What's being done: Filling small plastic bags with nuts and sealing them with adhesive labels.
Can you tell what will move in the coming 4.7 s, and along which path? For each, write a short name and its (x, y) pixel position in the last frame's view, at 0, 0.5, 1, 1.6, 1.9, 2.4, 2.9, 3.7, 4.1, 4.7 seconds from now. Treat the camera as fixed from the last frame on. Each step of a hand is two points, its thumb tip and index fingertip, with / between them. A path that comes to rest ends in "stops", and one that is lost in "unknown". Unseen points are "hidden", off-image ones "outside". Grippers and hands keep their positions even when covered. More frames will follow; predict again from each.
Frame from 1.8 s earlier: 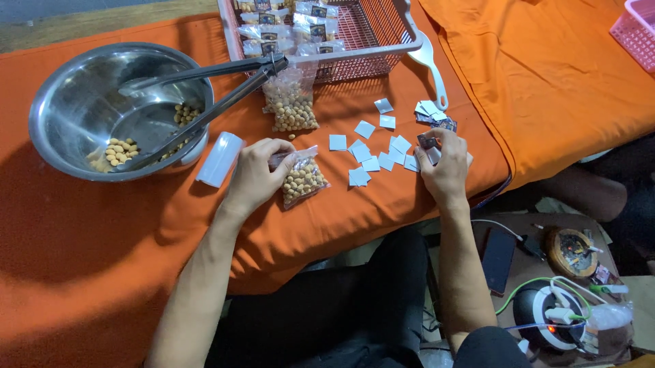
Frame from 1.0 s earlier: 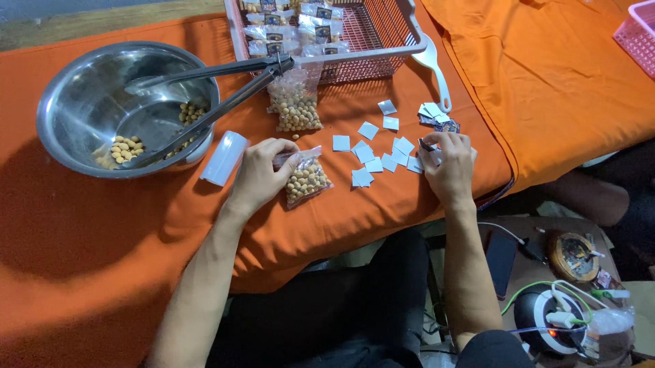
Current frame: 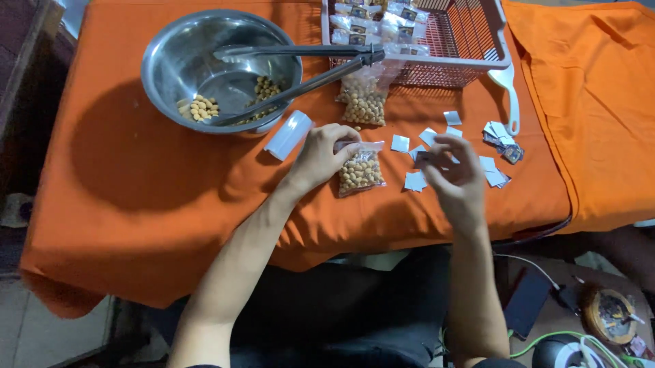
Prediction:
small clear bag of nuts: (360, 170) (359, 174) (359, 170) (357, 170) (360, 175) (366, 173) (365, 175) (364, 180) stops
dark printed adhesive label: (426, 159) (387, 163) (387, 165) (390, 168) (397, 164) (425, 165) (412, 162) (379, 171) (378, 168) (365, 172)
white square backing paper: (414, 181) (398, 176) (400, 176) (406, 178) (404, 178) (413, 180) (422, 183) stops
left hand: (361, 146)/(360, 140) (356, 157)/(358, 151) (355, 150)/(357, 143) (352, 142)/(350, 148) (351, 165)/(349, 160) (368, 180)/(355, 160) (366, 173)/(359, 159) (362, 176)/(355, 163) (364, 192)/(354, 170) (362, 193)/(351, 169)
right hand: (419, 163)/(433, 140) (393, 164)/(392, 158) (395, 165)/(394, 160) (400, 167)/(394, 163) (398, 167)/(398, 163) (428, 166)/(423, 157) (412, 163)/(407, 156) (389, 170)/(381, 138) (386, 167)/(373, 139) (369, 167)/(355, 144)

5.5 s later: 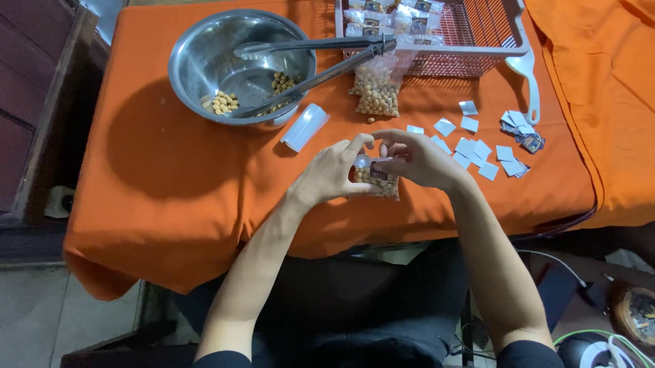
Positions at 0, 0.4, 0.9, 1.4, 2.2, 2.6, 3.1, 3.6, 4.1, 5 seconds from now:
small clear bag of nuts: (376, 177) (377, 173) (474, 18) outside stops
small clear bag of nuts: (379, 96) (379, 96) (379, 96) (379, 96) (379, 96) (373, 100) (374, 125) (368, 127) stops
dark printed adhesive label: (380, 170) (383, 169) (487, 13) (472, 1) outside stops
left hand: (369, 191)/(372, 148) (374, 188)/(375, 129) (376, 164)/(376, 139) (374, 154)/(374, 138) (372, 164)/(374, 143) (386, 118)/(345, 74) (379, 111)/(378, 105) (362, 103)/(366, 90) (346, 112)/(356, 107) (356, 96)/(350, 88)
right hand: (381, 167)/(370, 135) (384, 175)/(374, 144) (480, 35)/outside (457, 15)/outside (390, 100)/(408, 76) (378, 108)/(381, 99) (374, 93)/(374, 85) (376, 91)/(380, 83) (392, 91)/(382, 97) (374, 115)/(374, 98)

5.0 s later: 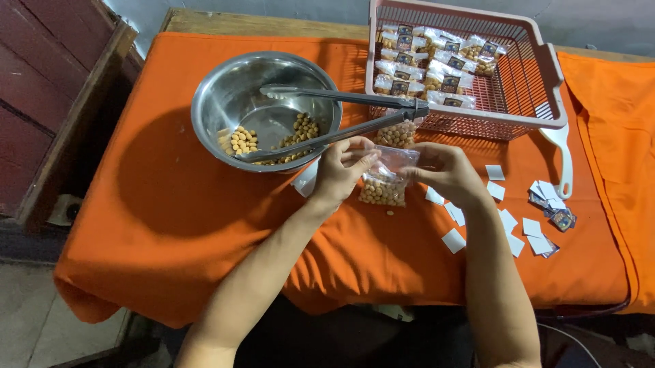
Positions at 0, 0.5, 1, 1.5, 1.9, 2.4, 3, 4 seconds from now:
dark printed adhesive label: hidden hidden hidden hidden hidden hidden (568, 219) (443, 222)
left hand: (379, 153)/(373, 142) (370, 166)/(380, 153) (365, 168)/(382, 163) (380, 168)/(380, 151) (369, 165)/(378, 159) (384, 193)/(384, 174) (391, 195)/(383, 180) (390, 195)/(381, 183)
right hand: (396, 176)/(397, 156) (405, 172)/(404, 156) (403, 169)/(399, 145) (406, 174)/(399, 159) (409, 174)/(403, 166) (403, 180)/(399, 174) (551, 212)/(550, 200) (462, 222)/(463, 207)

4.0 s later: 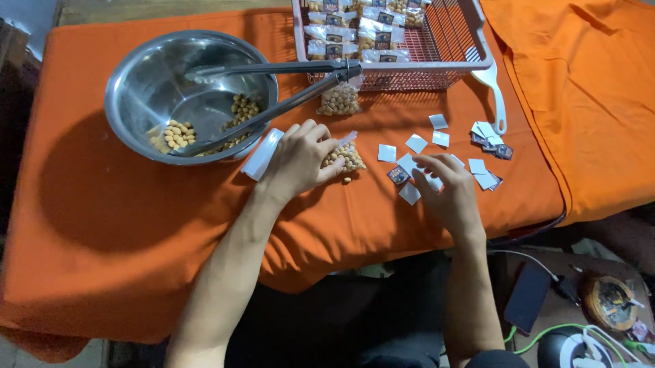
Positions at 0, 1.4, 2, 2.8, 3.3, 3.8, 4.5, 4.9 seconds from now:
dark printed adhesive label: (398, 176) (395, 175) (394, 175) (394, 174) (392, 174) (396, 175) (402, 176) (357, 154)
right hand: (415, 172)/(413, 157) (395, 183)/(395, 162) (396, 183)/(393, 160) (397, 183)/(401, 173) (398, 182)/(394, 170) (396, 184)/(394, 183) (397, 182)/(386, 160) (361, 160)/(345, 129)

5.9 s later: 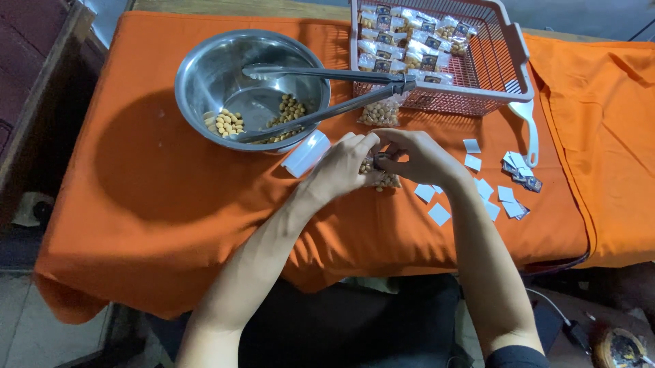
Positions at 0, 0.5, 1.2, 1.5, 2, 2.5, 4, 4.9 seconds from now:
small clear bag of nuts: (380, 171) (379, 171) (381, 177) (405, 166) (471, 41) (462, 52) stops
small clear bag of nuts: (381, 110) (381, 110) (381, 110) (381, 110) (381, 110) (381, 110) (383, 165) (383, 168)
dark printed adhesive label: (383, 160) (380, 163) (387, 170) (408, 162) hidden hidden hidden hidden
left hand: (384, 182)/(375, 151) (380, 179)/(374, 153) (376, 190)/(374, 148) (377, 196)/(375, 138) (378, 174)/(369, 146) (376, 171)/(371, 147) (407, 176)/(400, 158) (407, 171)/(399, 164)
right hand: (378, 163)/(366, 135) (376, 155)/(372, 142) (376, 183)/(375, 149) (401, 183)/(389, 140) (472, 51)/(468, 47) (420, 78)/(419, 65) (437, 78)/(429, 70) (459, 71)/(450, 55)

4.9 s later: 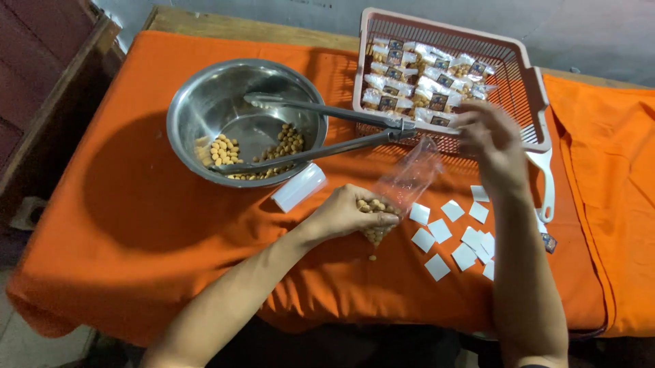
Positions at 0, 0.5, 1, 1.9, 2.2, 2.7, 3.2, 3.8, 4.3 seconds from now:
small clear bag of nuts: (381, 211) (381, 196) (378, 206) (369, 196) (372, 200) stops
left hand: (401, 226)/(395, 213) (403, 207)/(399, 192) (376, 210)/(378, 194) (370, 176)/(360, 167) (365, 180)/(362, 161) (355, 165)/(351, 162) (361, 160)/(357, 165) (343, 151)/(354, 156) (356, 174)/(357, 152)
right hand: (468, 123)/(460, 103) (443, 149)/(434, 118) (394, 174)/(394, 168) (367, 214)/(371, 172) (378, 206)/(376, 178) (387, 176)/(386, 177) (382, 176)/(380, 177) (394, 173)/(391, 177) (385, 179)/(390, 177)

